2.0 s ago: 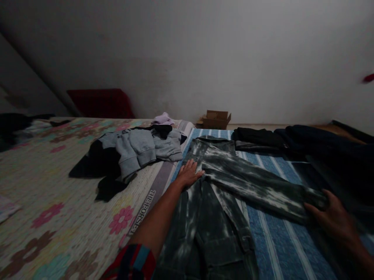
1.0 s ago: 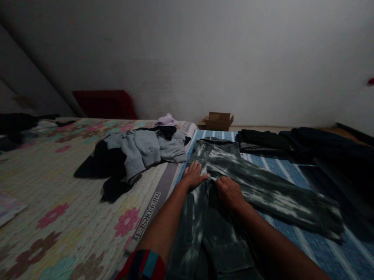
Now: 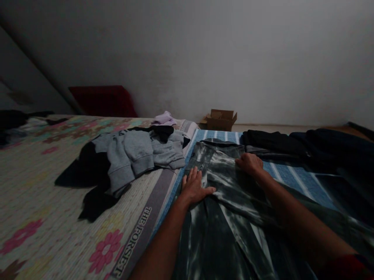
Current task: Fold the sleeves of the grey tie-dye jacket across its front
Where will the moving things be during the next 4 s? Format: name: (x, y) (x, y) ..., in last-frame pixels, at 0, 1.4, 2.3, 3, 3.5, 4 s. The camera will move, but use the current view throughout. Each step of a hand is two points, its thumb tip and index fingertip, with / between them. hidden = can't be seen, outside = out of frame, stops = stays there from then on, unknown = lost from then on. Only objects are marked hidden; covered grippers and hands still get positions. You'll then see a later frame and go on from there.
left hand: (214, 188)/(200, 172) (206, 194)/(203, 174) (208, 196)/(204, 175) (213, 197)/(212, 190) (211, 193)/(212, 193) (211, 193)/(211, 192)
right hand: (237, 160)/(241, 163) (221, 197)/(218, 199) (223, 192)/(221, 194) (225, 190)/(223, 193) (225, 190)/(223, 193) (222, 189)/(221, 193)

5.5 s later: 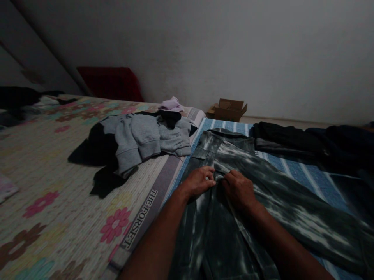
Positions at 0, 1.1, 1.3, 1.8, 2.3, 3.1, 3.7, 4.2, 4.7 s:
grey tie-dye jacket: (231, 198) (232, 198) (232, 198) (231, 197) (230, 197) (229, 195) (227, 194) stops
left hand: (214, 183)/(214, 187) (214, 186)/(217, 179) (214, 185)/(220, 176) (214, 185)/(222, 179) (218, 182)/(221, 182) (219, 185)/(217, 181) (218, 183)/(221, 173) (219, 182)/(221, 170) (218, 182)/(224, 171)
right hand: (225, 179)/(225, 184) (222, 188)/(221, 188) (223, 189)/(221, 188) (222, 184)/(223, 192) (221, 185)/(220, 190) (221, 176)/(222, 164) (230, 167)/(231, 159) (232, 168)/(232, 159) (228, 172)/(234, 157)

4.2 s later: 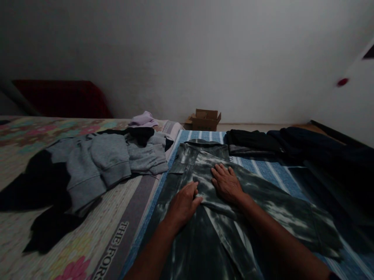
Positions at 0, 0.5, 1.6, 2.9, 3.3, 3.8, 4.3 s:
grey tie-dye jacket: (210, 208) (210, 207) (207, 202) (207, 205) (210, 207) (216, 210) (218, 216)
left hand: (200, 198)/(201, 185) (199, 198)/(204, 185) (199, 199)/(211, 191) (199, 200)/(211, 189) (197, 199)/(209, 188) (198, 194)/(207, 186) (199, 191)/(206, 183)

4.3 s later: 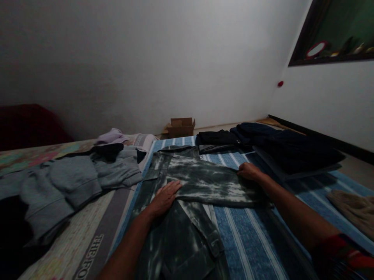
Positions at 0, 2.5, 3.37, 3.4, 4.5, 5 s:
grey tie-dye jacket: (187, 206) (190, 217) (192, 199) (192, 200) stops
left hand: (174, 194)/(181, 185) (175, 195)/(181, 185) (176, 186)/(181, 180) stops
right hand: (238, 174)/(241, 176) (194, 198)/(186, 199) (193, 183)/(203, 170) (194, 183)/(204, 170) (207, 193)/(217, 178) unknown

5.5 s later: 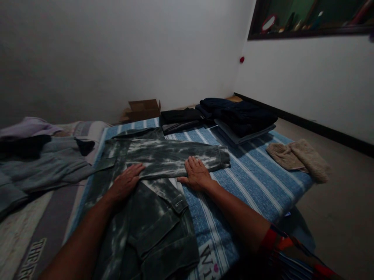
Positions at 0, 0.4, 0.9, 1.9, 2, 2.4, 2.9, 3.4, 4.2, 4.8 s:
grey tie-dye jacket: (152, 187) (146, 194) (145, 193) (137, 183) (134, 183) (132, 181) (137, 184) (138, 184) (137, 179) (142, 186)
left hand: (137, 175)/(144, 168) (137, 179)/(145, 170) (135, 185)/(144, 173) (144, 161)/(147, 156) (143, 162)/(146, 157) (141, 166)/(145, 156) (144, 166)/(147, 158) (159, 164)/(151, 157) (164, 163)/(152, 154) (167, 164)/(153, 156)
right hand: (177, 179)/(186, 162) (181, 183)/(189, 166) (134, 192)/(142, 172) (138, 205)/(135, 188) (141, 201)/(138, 189) (146, 163)/(140, 163) (150, 166)/(151, 156) (154, 158)/(155, 152) (167, 162)/(173, 151) (182, 160)/(187, 150)

